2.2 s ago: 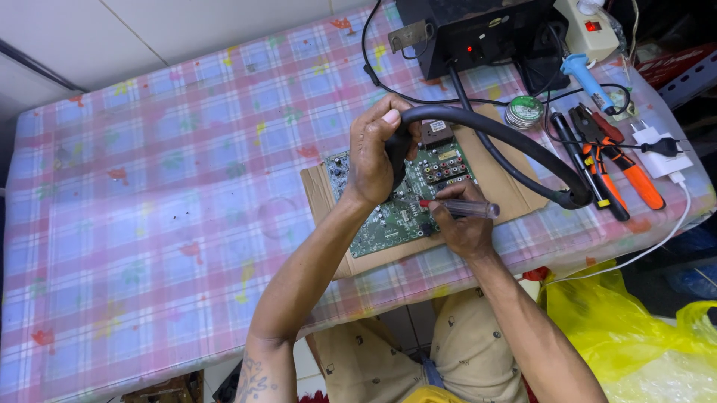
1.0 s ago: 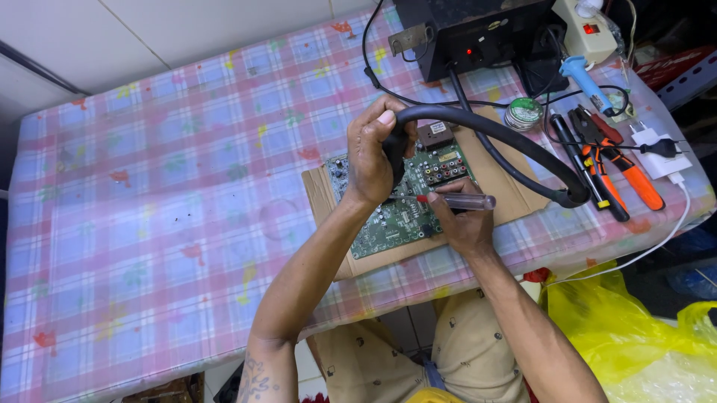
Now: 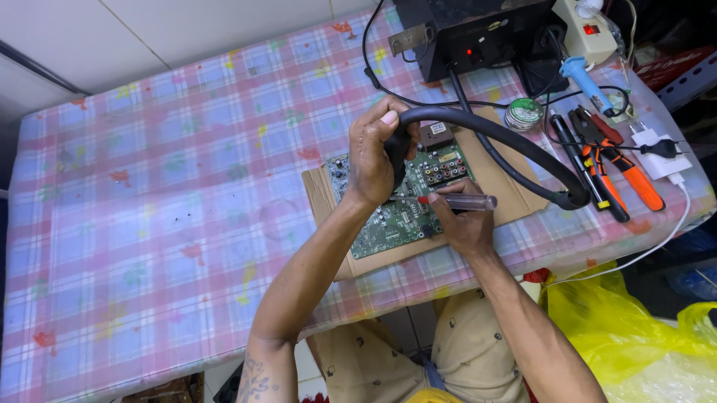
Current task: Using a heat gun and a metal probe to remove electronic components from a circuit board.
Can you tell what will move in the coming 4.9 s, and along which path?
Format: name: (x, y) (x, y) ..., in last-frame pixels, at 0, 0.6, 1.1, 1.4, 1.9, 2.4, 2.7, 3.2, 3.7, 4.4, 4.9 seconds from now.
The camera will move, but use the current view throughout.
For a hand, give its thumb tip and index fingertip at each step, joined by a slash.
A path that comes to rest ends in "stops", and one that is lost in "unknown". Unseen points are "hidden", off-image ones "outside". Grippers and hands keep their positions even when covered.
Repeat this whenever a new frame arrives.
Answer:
screwdriver probe with clear and red handle: (451, 201) (451, 198) (448, 200) (444, 201) (440, 204) (437, 205) (439, 208) (445, 208) (447, 205) stops
left hand: (394, 114)/(417, 131) (386, 114)/(411, 129) (390, 113)/(413, 130) (392, 114)/(415, 130) (400, 116)/(420, 133) (407, 122)/(429, 138) (411, 123)/(431, 141) (414, 126)/(435, 144) (409, 118)/(430, 138) stops
right hand: (429, 196)/(439, 197) (427, 194)/(439, 194) (426, 196)/(435, 193) (421, 200)/(434, 194) (418, 203)/(428, 194) (416, 207)/(426, 197) (417, 207)/(428, 199) (424, 204)/(433, 200) (426, 200)/(434, 198) stops

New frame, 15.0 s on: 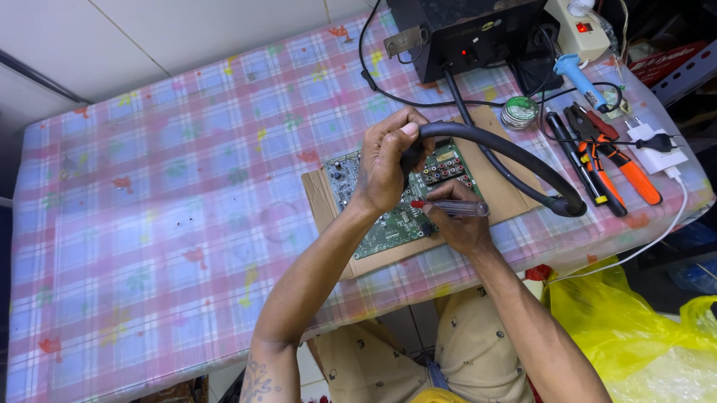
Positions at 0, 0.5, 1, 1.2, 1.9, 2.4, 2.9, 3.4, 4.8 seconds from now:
right hand: (428, 206)/(431, 199) (432, 202)/(435, 197) (431, 201)/(433, 195) (430, 201)/(433, 194) (433, 200)/(437, 195) (440, 203)/(442, 198) (441, 202)/(446, 198) (442, 203)/(445, 198) (428, 201)/(432, 193)

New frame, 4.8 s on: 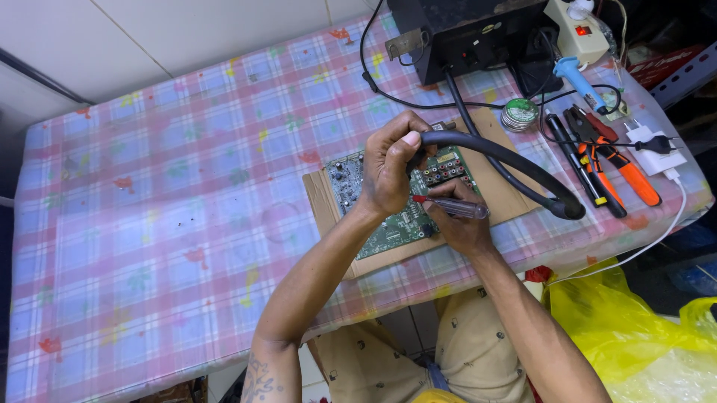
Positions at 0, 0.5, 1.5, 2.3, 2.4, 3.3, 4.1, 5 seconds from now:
black hot air gun handpiece with hose: (414, 160) (417, 160) (410, 155) (402, 151) (405, 150) (413, 159) (413, 156) (423, 156)
screwdriver probe with clear and red handle: (446, 204) (442, 205) (472, 191) (420, 169) (423, 170) (431, 171) (438, 176) (313, 176)
left hand: (417, 134)/(436, 147) (422, 134)/(439, 149) (415, 127)/(434, 141) (349, 124)/(361, 92) (327, 141)/(330, 120) (373, 192)/(370, 174) (447, 196)/(447, 180) (290, 171)/(289, 154)
right hand: (428, 202)/(432, 194) (422, 206)/(428, 196) (466, 182)/(465, 182) (391, 170)/(389, 152) (393, 173)/(391, 153) (399, 172)/(398, 153) (408, 168)/(400, 147) (408, 172)/(406, 154)

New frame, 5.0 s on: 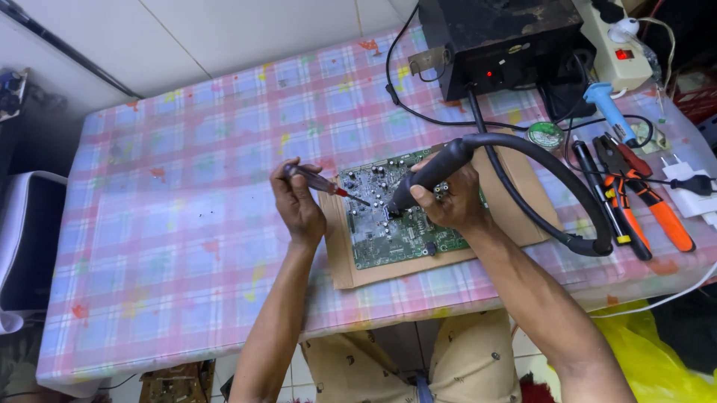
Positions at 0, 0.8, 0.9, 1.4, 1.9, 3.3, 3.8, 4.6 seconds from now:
black hot air gun handpiece with hose: (430, 174) (436, 170) (437, 171) (438, 173) (437, 173) (450, 172) stops
screwdriver probe with clear and red handle: (320, 184) (330, 182) (330, 182) (329, 180) (334, 180) (341, 186) (343, 185) (335, 186)
left hand: (297, 177)/(300, 160) (327, 181)/(305, 157) (327, 181)/(305, 155) (322, 176)/(314, 159) (329, 177)/(322, 161) (337, 185)/(333, 168) (342, 184)/(332, 167) (336, 184)/(329, 167)
right hand: (414, 188)/(414, 170) (421, 182)/(419, 169) (421, 181)/(418, 169) (422, 186)/(421, 172) (422, 184)/(422, 171) (433, 184)/(432, 167) (429, 183)/(429, 167) (428, 182)/(427, 167)

